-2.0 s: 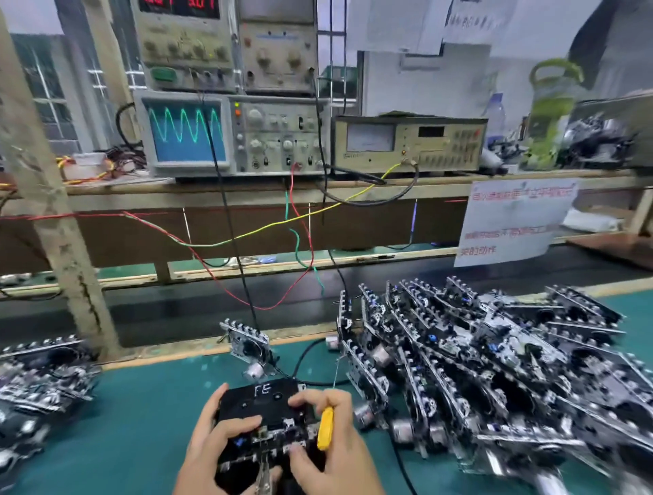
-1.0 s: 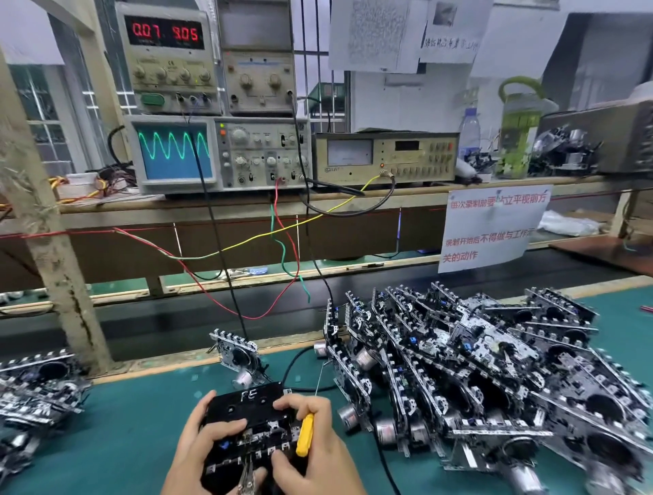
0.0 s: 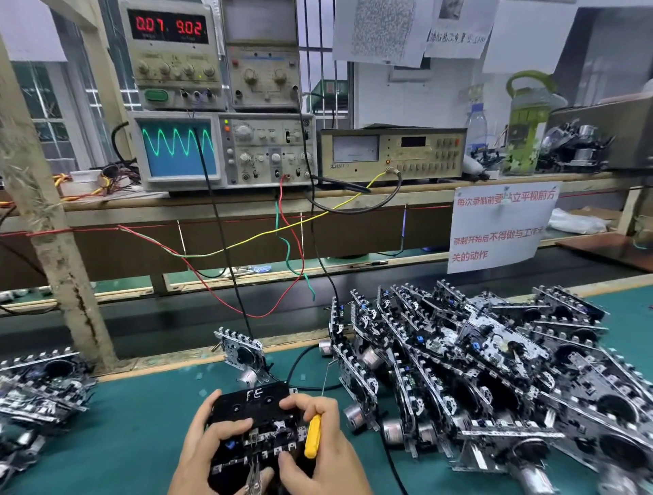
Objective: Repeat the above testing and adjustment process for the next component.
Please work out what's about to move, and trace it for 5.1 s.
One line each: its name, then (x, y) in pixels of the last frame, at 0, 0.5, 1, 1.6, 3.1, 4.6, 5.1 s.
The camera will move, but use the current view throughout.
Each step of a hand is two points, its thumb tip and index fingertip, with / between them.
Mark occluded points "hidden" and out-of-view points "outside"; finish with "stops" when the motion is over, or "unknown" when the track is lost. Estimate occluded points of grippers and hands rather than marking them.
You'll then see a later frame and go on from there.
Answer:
yellow-handled screwdriver: (313, 435) (312, 436) (313, 435) (312, 430) (291, 394) (590, 347) (544, 346)
black test cassette marked FE: (254, 408) (253, 408) (254, 407) (255, 403) hidden outside outside
cassette deck mechanism: (257, 446) (256, 447) (257, 445) (260, 444) (245, 405) (563, 334) (500, 339)
metal clip probe with black cable: (254, 478) (254, 478) (254, 479) outside stops
left hand: (264, 480)/(259, 428) (266, 486)/(265, 429) (266, 482)/(260, 427) (244, 457)/(254, 422) (218, 456)/(208, 413) (504, 309)/(517, 332) (434, 330)/(462, 339)
right hand: (279, 457)/(296, 419) (277, 458)/(298, 420) (274, 455)/(300, 417) (274, 449)/(291, 413) (276, 410)/(281, 390) (561, 356)/(597, 345) (517, 351)/(542, 340)

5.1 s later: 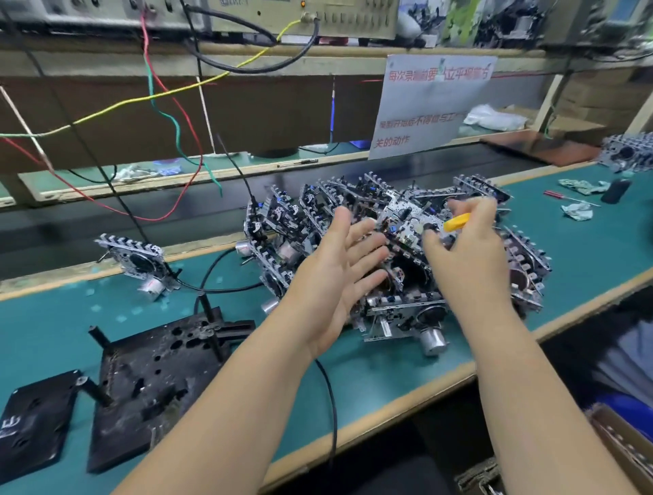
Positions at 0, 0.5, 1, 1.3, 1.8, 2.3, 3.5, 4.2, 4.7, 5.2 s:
yellow-handled screwdriver: (456, 221) outside outside outside (156, 296) (166, 306) (213, 292) (205, 294) (219, 286) (209, 266)
black test cassette marked FE: (34, 424) (34, 424) (34, 424) (34, 424) (34, 424) (34, 424) (143, 314) (132, 318) (132, 318) (146, 314)
cassette deck mechanism: hidden outside outside hidden (48, 358) (80, 359) (95, 367) (87, 375) (76, 359) (103, 350)
metal clip probe with black cable: (158, 447) (158, 447) (158, 447) (158, 447) (158, 447) (158, 447) (158, 447) (159, 432) (153, 399) (153, 391)
left hand: (346, 210)/(378, 221) outside outside outside (105, 368)/(72, 276) (109, 389)/(95, 291) (128, 368)/(133, 327) (178, 400)/(141, 332) (174, 385)/(138, 337) (171, 378)/(134, 330)
right hand: (431, 230)/(455, 216) outside outside outside (142, 368)/(154, 299) (162, 382)/(160, 311) (179, 293)/(199, 303) (171, 292)/(197, 299) (187, 271)/(175, 288) (178, 277)/(165, 274)

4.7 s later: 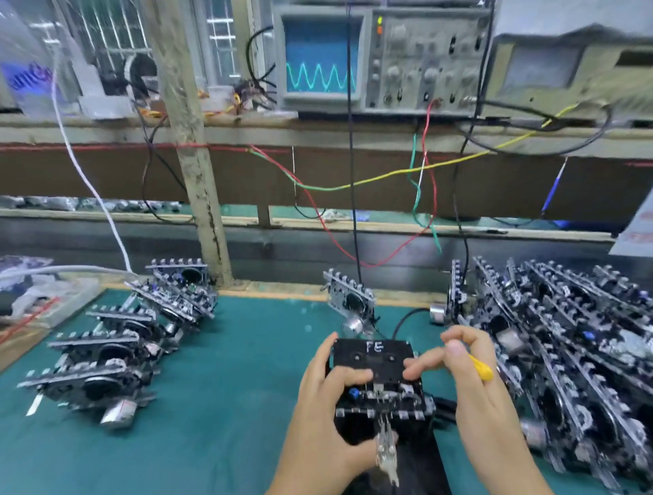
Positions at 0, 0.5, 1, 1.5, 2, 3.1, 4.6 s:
yellow-handled screwdriver: (480, 367) (476, 344) (448, 380) (448, 393) (454, 398) (456, 398) (450, 417)
black test cassette marked FE: (373, 360) (373, 356) (382, 357) (383, 362) (385, 365) stops
metal clip probe with black cable: (387, 452) (385, 443) (383, 443) (378, 438) (377, 437) (380, 438) (385, 456)
left hand: (395, 443)/(376, 381) (390, 433)/(372, 372) (395, 445)/(378, 378) (387, 437)/(377, 376) (388, 438)/(375, 374) (393, 440)/(382, 383) (368, 425)/(377, 378)
right hand: (456, 342)/(422, 348) (440, 343)/(428, 336) (411, 374)/(424, 364) (409, 402)/(430, 379) (413, 409)/(437, 386) (410, 412)/(437, 386) (412, 413)/(425, 381)

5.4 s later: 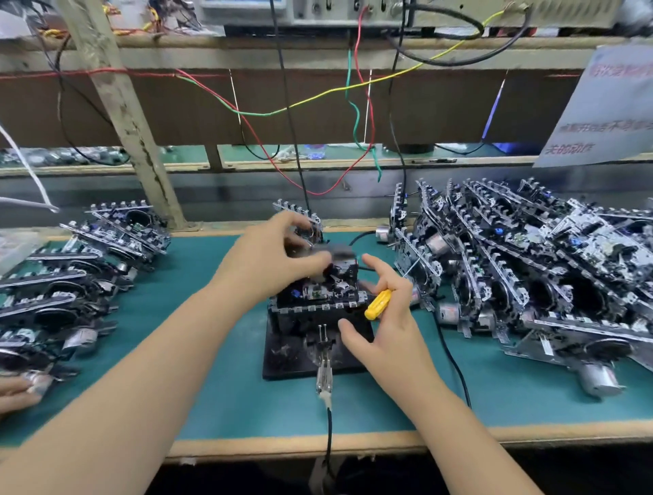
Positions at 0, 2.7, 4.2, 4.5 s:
yellow-handled screwdriver: (379, 304) (227, 328) (343, 260) (359, 257)
black test cassette marked FE: (329, 259) (213, 336) stops
cassette deck mechanism: hidden outside (302, 287) (308, 288)
left hand: (331, 257)/(314, 228) (186, 295)/(181, 268) (283, 322)/(276, 229) (287, 320)/(278, 243)
right hand: (340, 322)/(366, 279) (206, 350)/(214, 321) (324, 319)/(330, 267) (347, 320)/(344, 260)

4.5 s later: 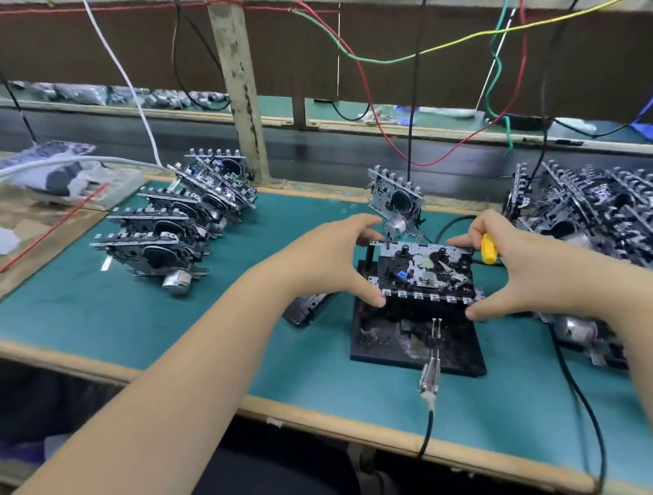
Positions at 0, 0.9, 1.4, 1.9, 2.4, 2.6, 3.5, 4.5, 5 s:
yellow-handled screwdriver: (488, 248) (513, 266) (516, 268) (515, 277) (555, 230) (534, 212) (519, 278) (508, 285) (509, 285)
black test cassette marked FE: (305, 307) (435, 253) (430, 253) (426, 252) (429, 245) (429, 246) (437, 247) stops
cassette deck mechanism: (423, 274) (440, 287) (435, 287) (435, 286) (440, 276) (438, 281) (450, 281) (444, 290) (446, 288)
metal clip probe with black cable: (431, 376) (431, 376) (431, 376) (432, 323) stops
left hand: (383, 302)/(378, 216) (433, 290)/(427, 242) (405, 310)/(424, 261) (433, 318)/(430, 264) (447, 318)/(434, 259) (441, 319)/(432, 261) (444, 330)/(435, 268) (435, 326)/(433, 270) (441, 329)/(436, 270)
right hand: (456, 317)/(466, 248) (468, 258)/(498, 258) (474, 251)/(502, 260) (472, 262)/(501, 267) (522, 206)/(510, 214) (488, 223)/(486, 214) (482, 271)/(488, 260) (459, 300)/(489, 267) (458, 302)/(487, 269)

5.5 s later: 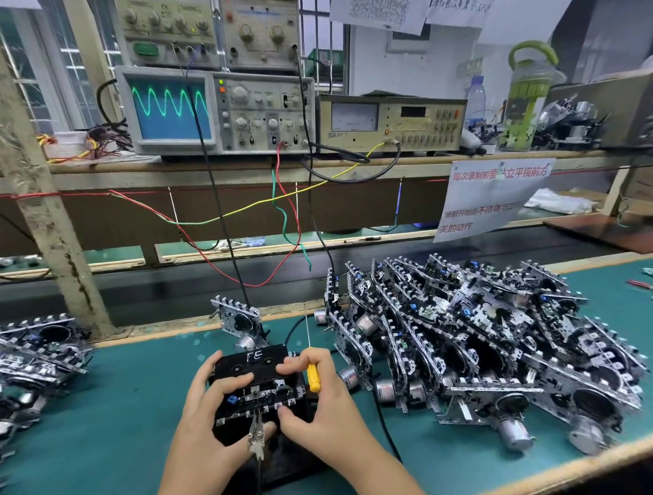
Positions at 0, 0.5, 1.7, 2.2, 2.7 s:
yellow-handled screwdriver: (313, 376) (313, 374) (291, 332) outside outside
black test cassette marked FE: (252, 368) (253, 367) hidden (274, 413) hidden
cassette deck mechanism: (257, 400) (258, 399) (258, 360) (583, 332) outside
metal clip probe with black cable: (256, 436) (258, 456) (269, 489) (269, 489) hidden
left hand: (275, 436)/(261, 384) (265, 443)/(259, 379) (201, 398)/(201, 389) outside/(595, 312) outside
right hand: (282, 406)/(292, 368) (281, 402)/(291, 368) (276, 360)/(281, 333) (587, 334)/(625, 308) outside

